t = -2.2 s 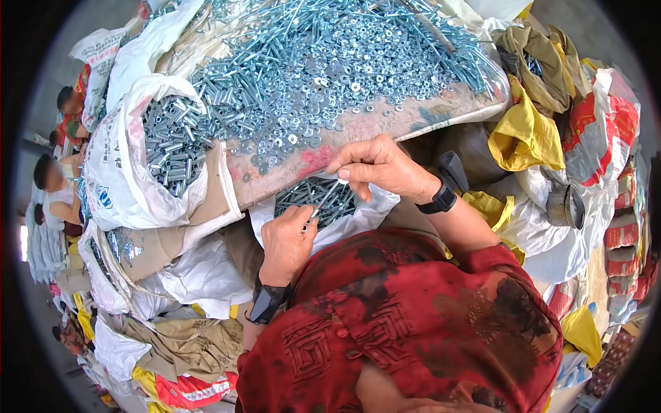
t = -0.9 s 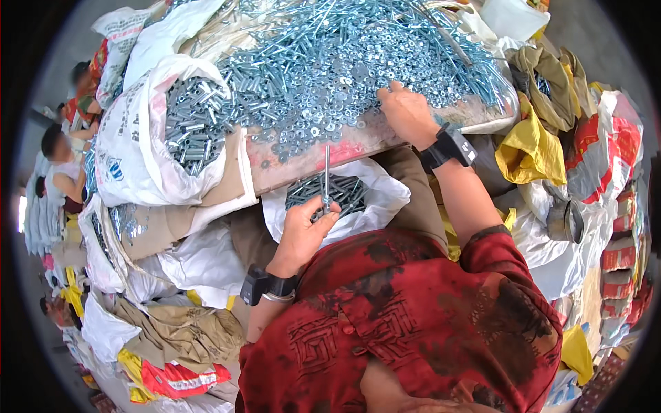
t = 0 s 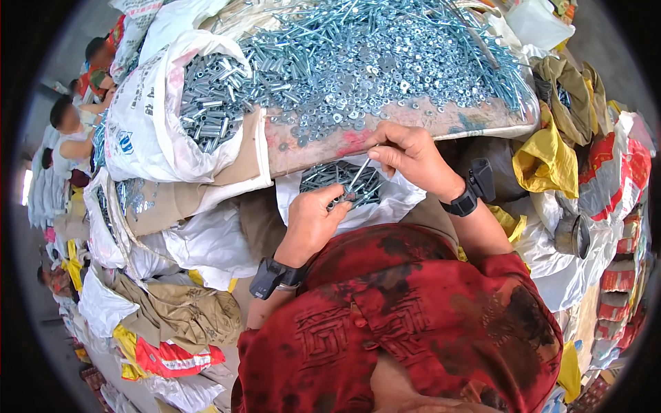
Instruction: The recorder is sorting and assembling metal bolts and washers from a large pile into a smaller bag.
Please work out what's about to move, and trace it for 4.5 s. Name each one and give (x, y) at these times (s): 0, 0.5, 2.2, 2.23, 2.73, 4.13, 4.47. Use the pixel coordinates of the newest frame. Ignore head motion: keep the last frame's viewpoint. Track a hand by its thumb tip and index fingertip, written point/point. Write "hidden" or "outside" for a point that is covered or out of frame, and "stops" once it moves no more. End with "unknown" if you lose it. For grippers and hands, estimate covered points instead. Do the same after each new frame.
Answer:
long metal bolt: (357, 177) (314, 182) hidden hidden hidden hidden hidden
metal hand rake: (473, 33) (473, 33) (473, 33) (473, 33) (465, 23) outside outside
handful of metal sleeves: hidden hidden (295, 193) (298, 191) (327, 198) (300, 145) (299, 140)
left hand: (345, 206)/(346, 199) (327, 182)/(320, 180) (313, 192)/(315, 185) (316, 191)/(318, 183) (343, 191)/(346, 190) (314, 136)/(312, 131) (315, 132)/(313, 129)
right hand: (371, 153)/(369, 150) (318, 182)/(304, 179) (416, 111)/(420, 106) (436, 98)/(440, 94) (482, 46)/(483, 45) outside (405, 25)/(398, 10)

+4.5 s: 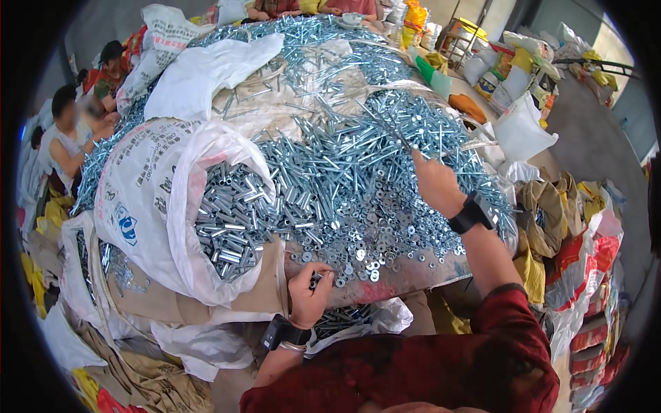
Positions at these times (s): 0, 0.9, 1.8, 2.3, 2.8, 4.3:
metal hand rake: (393, 131) (392, 96) (322, 107) (293, 105) (335, 130) (382, 135)
handful of metal sleeves: (315, 280) (321, 289) (335, 295) (334, 295) (331, 292) (327, 286)
left hand: (330, 275)/(329, 271) (337, 280)/(334, 275) (346, 289)/(343, 281) (344, 291)/(342, 282) (342, 286)/(338, 279) (339, 280)/(335, 275)
right hand: (423, 173)/(420, 155) (425, 164)/(423, 139) (356, 119)/(364, 120) (317, 121)/(323, 122) (385, 145)/(387, 137) (418, 186)/(414, 162)

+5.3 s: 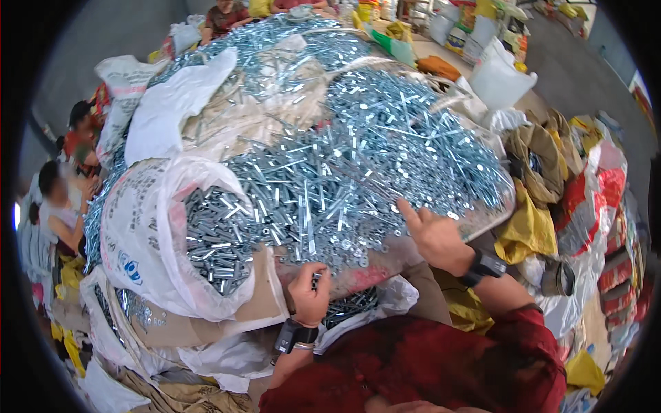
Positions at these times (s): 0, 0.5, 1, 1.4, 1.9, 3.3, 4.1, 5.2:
metal hand rake: (376, 186) (392, 195) (386, 189) (385, 191) (392, 198) (392, 198) (392, 198) hidden
handful of metal sleeves: (315, 280) (327, 279) (329, 276) (330, 274) (279, 309) (273, 308) (265, 304) hidden
left hand: (327, 272)/(323, 268) (335, 270)/(332, 268) (363, 268)/(361, 264) (334, 265)/(331, 260) (283, 296)/(278, 293) (283, 300)/(276, 293) (273, 294)/(270, 291) (268, 285)/(265, 283)
right hand: (419, 227)/(404, 200) (425, 220)/(423, 198) (426, 215)/(429, 206) (427, 211)/(431, 195) (325, 63)/(329, 62) (270, 120)/(274, 115) (411, 100)/(409, 100) (420, 108)/(421, 92)

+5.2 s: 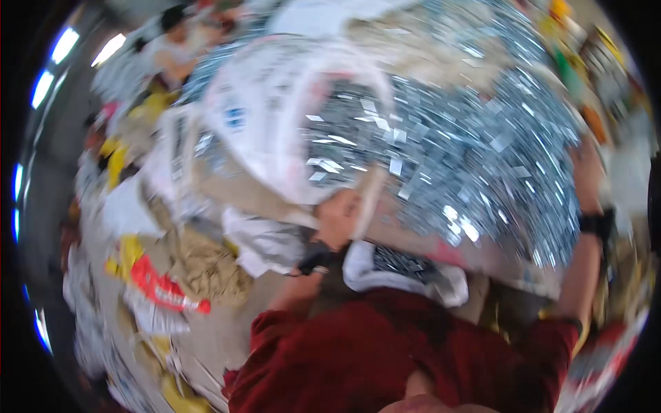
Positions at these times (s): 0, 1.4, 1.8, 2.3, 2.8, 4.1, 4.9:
metal hand rake: hidden (572, 187) (567, 227) stops
long metal bolt: hidden hidden (508, 207) (484, 253) (444, 280) (414, 244) (418, 252)
handful of metal sleeves: hidden (410, 274) (412, 273) (405, 268) (401, 261) (409, 288) hidden
left hand: (357, 202)/(355, 199) (421, 271)/(427, 270) (420, 260)/(426, 265) (406, 244)/(418, 259) (412, 255)/(415, 260) (425, 276)/(423, 277) (404, 271)/(406, 262)
right hand: (570, 146)/(577, 134) (555, 208)/(563, 200) (494, 191)/(490, 191) (474, 253)/(480, 248) (447, 305)/(454, 302) (484, 231)/(489, 225) (465, 249)/(469, 249)

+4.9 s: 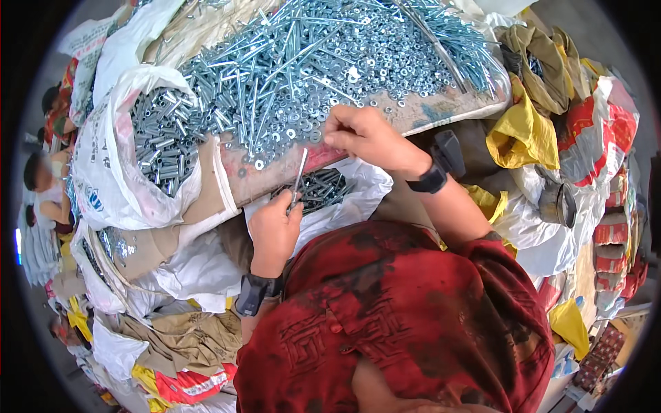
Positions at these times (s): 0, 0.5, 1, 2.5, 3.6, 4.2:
long metal bolt: (299, 178) (332, 183) (320, 163) (283, 170) hidden hidden
left hand: (301, 204)/(297, 195) (317, 205)/(314, 197) (328, 200)/(330, 195) (302, 213)/(292, 221) (306, 246)/(306, 245) (312, 243)/(312, 244)
right hand: (333, 136)/(337, 133) (351, 158)/(351, 160) (400, 99)/(406, 92) (322, 151)/(305, 160) (377, 230)/(375, 228) (380, 178)/(384, 174)

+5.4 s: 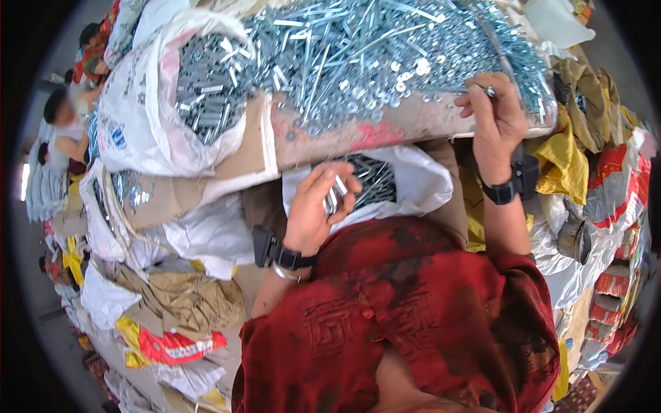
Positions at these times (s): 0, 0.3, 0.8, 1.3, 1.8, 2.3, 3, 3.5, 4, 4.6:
long metal bolt: (463, 91) (442, 134) (392, 162) (309, 158) (330, 151) (330, 150) (375, 170) (385, 174) (367, 152) (387, 162)
handful of metal sleeves: (334, 195) (330, 187) (340, 211) (334, 202) (340, 197) (351, 201) hidden hidden hidden hidden
left hand: (329, 171)/(347, 171) (315, 166)/(340, 163) (340, 182)/(370, 178) (339, 172)/(348, 177) (358, 190)/(355, 180) (354, 183)/(354, 185) (359, 198)/(346, 199) (362, 197)/(352, 193) (367, 192)/(359, 198) (379, 194)/(365, 194)
right hand: (473, 87)/(475, 84) (484, 123)/(473, 118) (433, 124)/(418, 129) (349, 187)/(361, 206) (420, 109)/(412, 101) (411, 96)/(417, 92) (400, 144)/(403, 146) (412, 150)/(401, 155) (449, 90)/(449, 83) (403, 134)/(416, 129)

